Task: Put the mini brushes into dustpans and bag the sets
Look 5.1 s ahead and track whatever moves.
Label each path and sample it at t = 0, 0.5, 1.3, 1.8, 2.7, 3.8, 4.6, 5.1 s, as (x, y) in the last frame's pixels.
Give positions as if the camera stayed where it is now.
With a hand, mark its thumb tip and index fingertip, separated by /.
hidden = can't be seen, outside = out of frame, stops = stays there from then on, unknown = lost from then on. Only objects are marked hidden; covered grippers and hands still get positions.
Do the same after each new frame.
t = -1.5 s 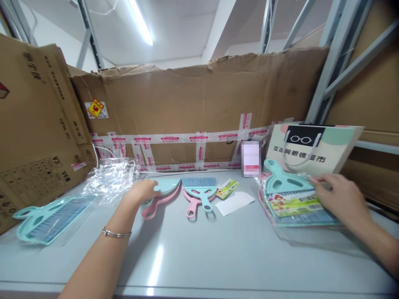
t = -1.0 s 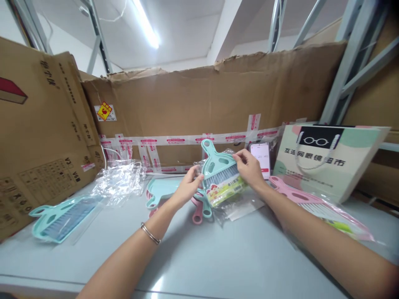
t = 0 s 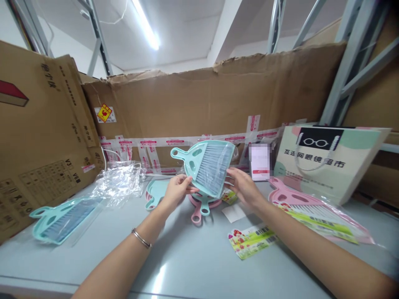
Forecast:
teal mini brush: (205, 164) (213, 175) (199, 176) (219, 166) (205, 189) stops
teal dustpan: (209, 166) (217, 176) (201, 179) (160, 165) (170, 188) (166, 188) stops
clear plastic bag: (209, 167) (148, 159) (118, 180) (118, 180) (118, 180) hidden hidden hidden
pink mini brush: (308, 208) (308, 208) (308, 208) (308, 208) hidden (193, 172) (204, 179) (229, 161)
pink dustpan: (314, 214) (314, 214) (314, 214) (314, 214) hidden (197, 176) (208, 183) (233, 165)
clear plastic bag: (322, 218) (322, 218) (322, 218) (322, 218) hidden (200, 177) (206, 165) (152, 171)
green label card with white back: (319, 223) (319, 223) (319, 223) (319, 223) hidden (200, 178) (215, 185) (239, 189)
left hand: (196, 176)/(192, 182) (135, 162)/(138, 167) (191, 176)/(191, 161) (159, 159)/(149, 153) (167, 183)/(172, 180) (184, 171)/(178, 177) (172, 162)/(170, 164) (139, 165)/(141, 169)
right hand: (224, 171)/(224, 172) (219, 176)/(220, 174) (212, 180)/(221, 161) (219, 178)/(215, 175) unknown

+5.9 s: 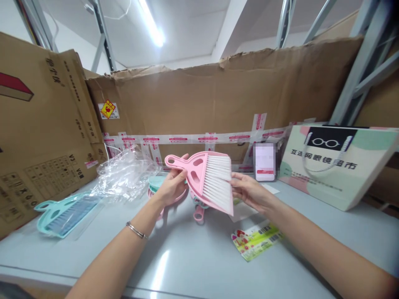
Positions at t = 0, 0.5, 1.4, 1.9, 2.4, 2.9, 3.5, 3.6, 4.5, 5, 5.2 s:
pink mini brush: (207, 176) (231, 173) (207, 183) hidden hidden hidden (268, 155) (262, 161) (206, 212) (208, 208) (209, 206)
pink dustpan: (211, 180) (195, 175) (183, 215) (203, 212) (202, 214) (203, 216) (198, 210) (199, 210) (210, 221) (211, 216) (212, 214)
left hand: (187, 169)/(190, 159) (179, 164)/(181, 157) (180, 178)/(192, 170) (194, 184)/(196, 177) (188, 195)/(191, 186) (185, 194)/(191, 186) (181, 192)/(189, 182) (181, 192)/(188, 181) (199, 198)/(201, 185) (204, 174)/(200, 187) (206, 176)/(201, 189)
right hand: (227, 180)/(226, 176) (225, 178)/(224, 171) (215, 190)/(204, 180) unknown

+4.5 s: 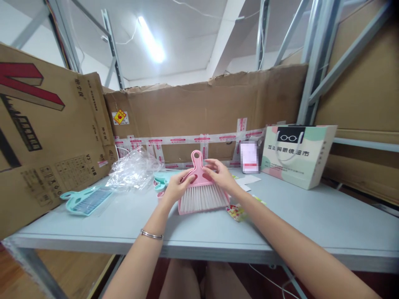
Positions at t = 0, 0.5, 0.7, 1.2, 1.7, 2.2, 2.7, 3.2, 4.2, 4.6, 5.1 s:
green printed label card: (238, 212) (238, 212) (238, 212) (238, 212) (238, 212) (255, 211) (228, 188) (206, 185) (211, 174) (214, 173) (217, 172)
pink mini brush: (201, 188) (202, 186) (203, 185) (203, 186) (206, 185) (203, 184) (203, 178) (204, 169) (206, 168) (207, 166) (210, 166)
pink dustpan: (203, 194) (204, 192) (205, 191) (205, 191) (208, 191) (205, 190) (205, 184) (206, 175) (209, 173) (210, 172) (213, 171)
clear plastic bag: (133, 169) (133, 169) (133, 169) (133, 169) (133, 169) (133, 169) (133, 169) (133, 169) (133, 169) (132, 167) (158, 170)
left hand: (195, 177)/(197, 169) (199, 161)/(196, 172) (200, 162)/(197, 173) (202, 165)/(201, 172) (202, 174)/(202, 172) (199, 173)/(199, 173) (197, 166)/(200, 169) (201, 168)/(203, 165) (175, 160)/(170, 157) (157, 171)/(159, 163) (162, 183)/(168, 185)
right hand: (202, 168)/(204, 164) (198, 163)/(199, 168) (199, 162)/(199, 168) (202, 165)/(201, 166) (249, 184)/(255, 186) (249, 203)/(253, 196) (222, 168)/(225, 173) (213, 170)/(218, 175) (214, 172)/(215, 169) (216, 171)/(217, 168) (218, 171)/(219, 167)

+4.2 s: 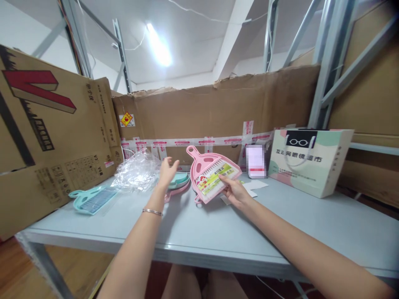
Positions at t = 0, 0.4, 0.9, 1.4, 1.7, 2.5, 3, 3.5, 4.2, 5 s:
green printed label card: (215, 178) (219, 177) (222, 175) (220, 180) (215, 186) (214, 179) (213, 177) (208, 182) (204, 181) (209, 182)
pink mini brush: (210, 170) (212, 169) (215, 168) (212, 177) (207, 183) (209, 174) (208, 171) (205, 173) (201, 175) (207, 177)
pink dustpan: (213, 176) (214, 175) (218, 174) (216, 182) (212, 188) (212, 180) (211, 176) (207, 179) (203, 179) (208, 183)
clear plastic bag: (138, 169) (137, 167) (164, 171) (174, 176) (189, 170) (207, 166) (206, 169) (203, 170) (202, 176) (206, 179)
left hand: (179, 162)/(175, 158) (161, 172)/(164, 164) (166, 184)/(172, 187) (174, 178)/(175, 180) (179, 169)/(181, 173) (201, 180)/(202, 184) (204, 179)/(198, 174) (201, 185)/(199, 178) (195, 180)/(196, 180) (199, 184)/(197, 181)

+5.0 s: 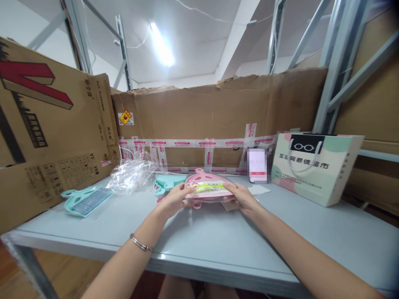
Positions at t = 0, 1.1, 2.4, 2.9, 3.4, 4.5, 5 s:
teal dustpan: (169, 182) (169, 182) (169, 182) (169, 182) (178, 179) (209, 197) (204, 191)
green printed label card: (209, 188) (207, 181) (209, 195) (273, 201) (318, 228) (308, 225) (308, 225)
pink mini brush: (206, 182) (203, 172) (209, 176) (268, 184) (307, 211) (302, 211) (302, 211)
pink dustpan: (208, 188) (205, 177) (210, 182) (272, 192) (312, 217) stops
clear plastic bag: (206, 184) (204, 175) (210, 178) (271, 189) (314, 217) (310, 220) (310, 220)
left hand: (198, 190)/(196, 185) (193, 182)/(193, 183) (200, 194)/(199, 187) (192, 179)/(196, 184) (173, 174)/(177, 174) (190, 174)/(199, 179) (197, 181)/(202, 178)
right hand: (222, 184)/(225, 186) (220, 185)/(218, 179) (215, 191)/(214, 185) (288, 186)/(282, 192) (328, 215)/(346, 215) (214, 186)/(211, 180) unknown

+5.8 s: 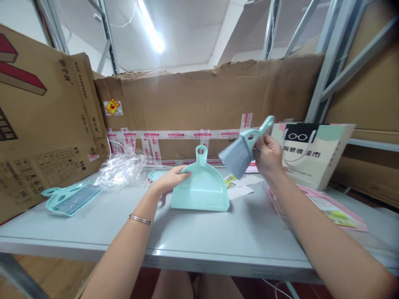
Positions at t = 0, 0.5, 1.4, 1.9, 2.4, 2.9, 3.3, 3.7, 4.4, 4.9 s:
teal mini brush: (246, 147) (206, 189) (203, 190) (198, 189) (196, 193) (195, 192) (200, 190) (201, 189) (196, 188) (197, 189)
teal dustpan: (201, 188) (210, 195) (205, 196) (197, 194) (192, 198) (192, 197) (202, 196) (204, 195) (198, 194) (199, 195)
left hand: (193, 173)/(197, 172) (204, 174)/(206, 174) (201, 171)/(201, 171) (198, 164)/(199, 164) (192, 162)/(196, 159) (195, 162)/(200, 160) (201, 164)/(201, 162) (203, 164)/(204, 162) (195, 169)/(197, 165) (195, 174)/(196, 172)
right hand: (254, 137)/(249, 140) (210, 166)/(211, 167) (206, 169)/(202, 170) (197, 180)/(201, 177) (194, 182)/(199, 179) (196, 176)/(200, 179) (200, 168)/(206, 167) (200, 165)/(198, 171) (234, 173)/(231, 169) (242, 179)/(234, 173)

